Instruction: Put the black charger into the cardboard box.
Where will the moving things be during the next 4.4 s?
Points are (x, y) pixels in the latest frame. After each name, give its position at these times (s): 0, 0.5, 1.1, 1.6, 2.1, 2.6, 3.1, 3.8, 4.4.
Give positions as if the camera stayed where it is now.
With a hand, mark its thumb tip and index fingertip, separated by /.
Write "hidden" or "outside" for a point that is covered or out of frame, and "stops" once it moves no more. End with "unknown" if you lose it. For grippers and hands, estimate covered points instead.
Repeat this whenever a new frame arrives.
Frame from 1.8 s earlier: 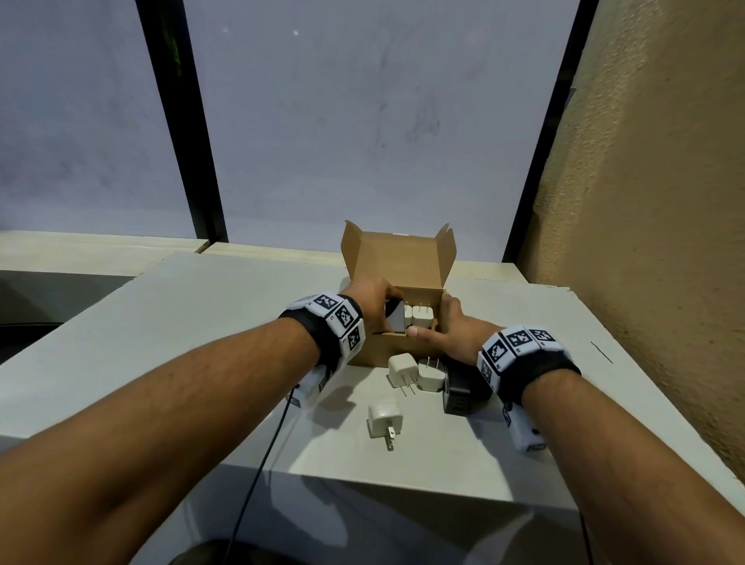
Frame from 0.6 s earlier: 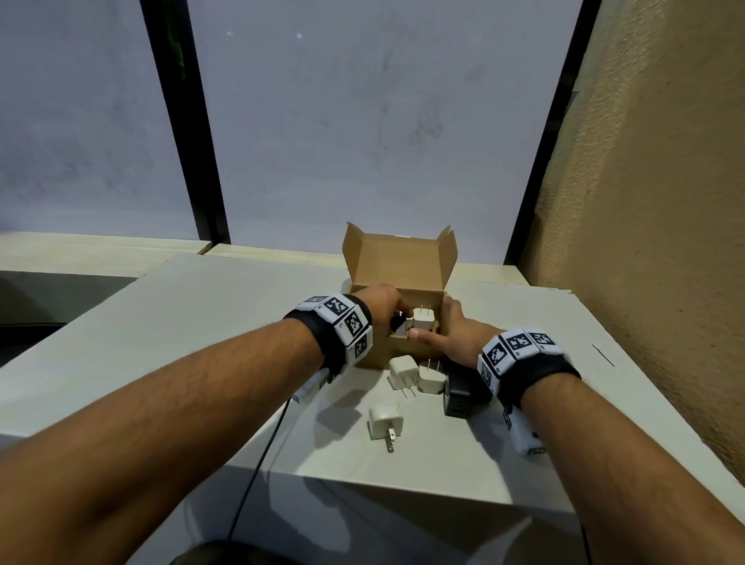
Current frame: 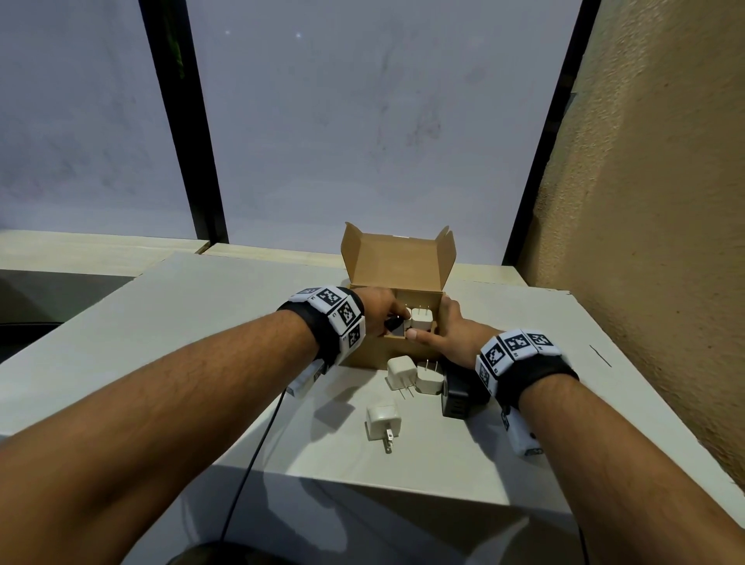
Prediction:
black charger: (455, 395) (455, 395) (455, 395) (455, 395) (425, 402) (421, 407) (427, 401) (424, 324) (413, 304)
left hand: (382, 331)/(407, 317) (385, 327)/(401, 326) (410, 329)/(406, 327) (447, 414)/(469, 396) (421, 410)/(438, 380) (421, 417)/(424, 385) (430, 425)/(440, 370) (426, 355)/(426, 302) (418, 326)/(415, 285)

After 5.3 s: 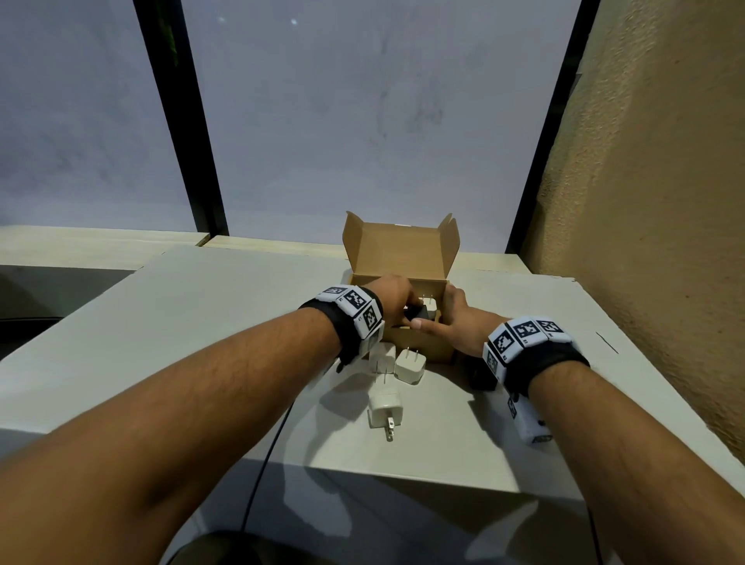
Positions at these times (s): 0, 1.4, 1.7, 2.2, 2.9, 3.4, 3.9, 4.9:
black charger: (480, 374) (480, 374) (480, 374) (480, 374) (476, 301) (434, 297) (447, 306) (444, 321)
left hand: (411, 317)/(420, 306) (408, 320)/(415, 320) (399, 310)/(384, 321) (393, 320)/(390, 321) (445, 299)/(434, 275) (442, 288)/(438, 289) (449, 302)/(449, 288) (439, 301)/(430, 321)
right hand: (406, 322)/(441, 286) (408, 322)/(442, 283) (410, 321)/(441, 284) (449, 310)/(464, 293) (468, 335)/(468, 282) (433, 330)/(437, 267) (434, 331)/(444, 293) (420, 342)/(450, 280)

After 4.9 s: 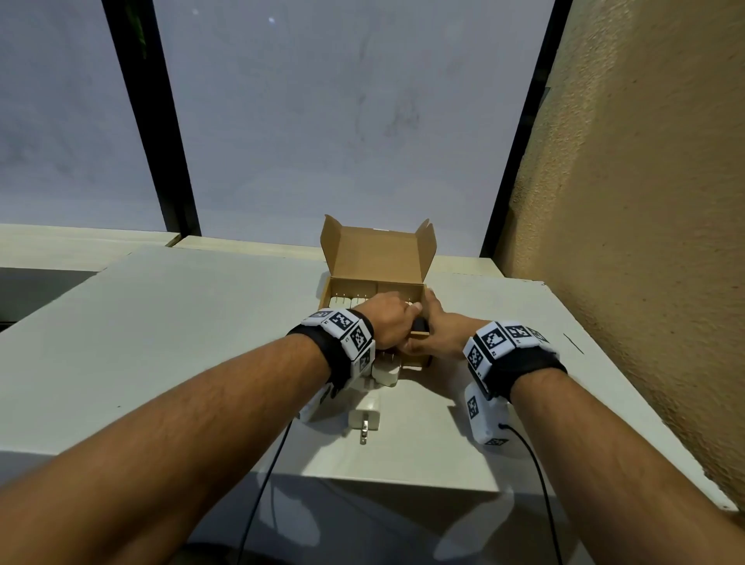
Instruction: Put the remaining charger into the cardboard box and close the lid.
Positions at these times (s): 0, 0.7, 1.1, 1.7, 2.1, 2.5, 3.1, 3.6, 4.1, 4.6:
white plug adapter: (364, 415) (364, 415) (371, 418) (344, 289) (338, 290) (341, 296) stops
left hand: (415, 304)/(406, 324) (347, 430)/(388, 396) (371, 444)/(383, 396) (361, 313)/(350, 274) (340, 309)/(352, 283) (345, 317)/(350, 285) (337, 298)/(346, 280) (341, 298)/(356, 281) (348, 364)/(371, 344) (336, 377)/(356, 355)
right hand: (396, 344)/(426, 283) (380, 313)/(419, 286) (381, 321)/(421, 287) stops

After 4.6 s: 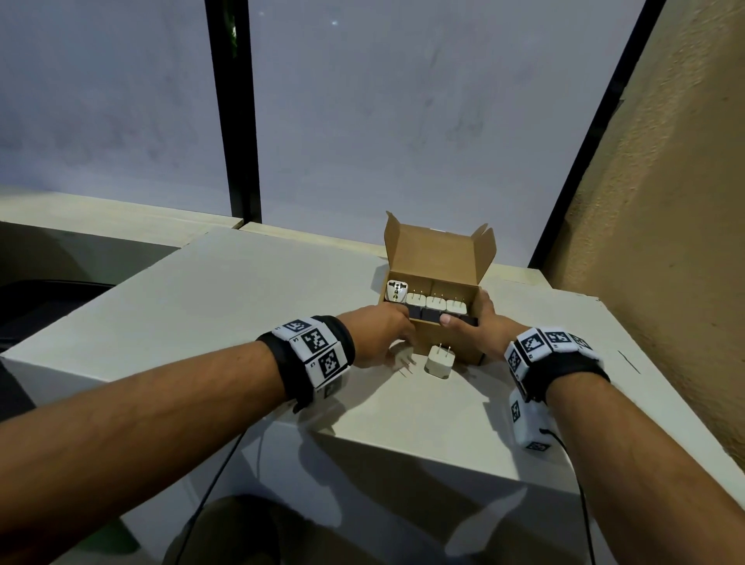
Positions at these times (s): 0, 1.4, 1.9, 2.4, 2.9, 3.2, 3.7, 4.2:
white plug adapter: (402, 351) (428, 282) (425, 292) (427, 293) (419, 295) stops
white plug adapter: (440, 361) (440, 361) (440, 361) (440, 361) (440, 361) (430, 366) (430, 365) (443, 306)
left hand: (395, 362)/(413, 345) (433, 288)/(440, 275) (436, 298)/(423, 290) (445, 303)/(438, 281) (445, 387)/(464, 365) (439, 387)/(453, 360) (435, 387)/(442, 365) (455, 324)/(458, 305)

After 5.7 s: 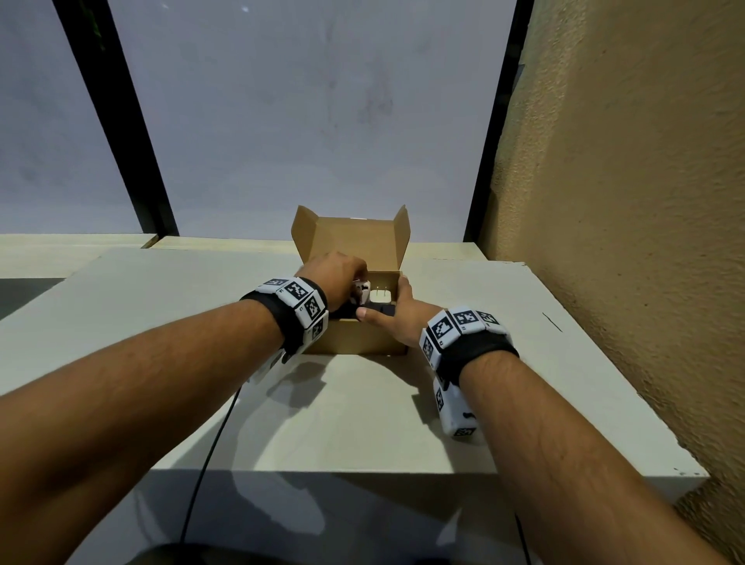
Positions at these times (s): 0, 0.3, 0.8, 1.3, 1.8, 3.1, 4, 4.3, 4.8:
left hand: (352, 292)/(361, 276) (348, 295)/(359, 278) (352, 300)/(358, 282) (308, 243)/(303, 213) (306, 243)/(288, 220) (237, 292)/(294, 283) (295, 318)/(285, 302) (296, 321)/(286, 308) (293, 333)/(309, 309)
right hand: (358, 310)/(402, 273) (359, 309)/(403, 272) (356, 310)/(399, 274) (357, 308)/(394, 274) (390, 247)/(423, 235) (437, 282)/(405, 290) (394, 325)/(401, 312) (392, 328)/(402, 309) (393, 359)/(395, 295)

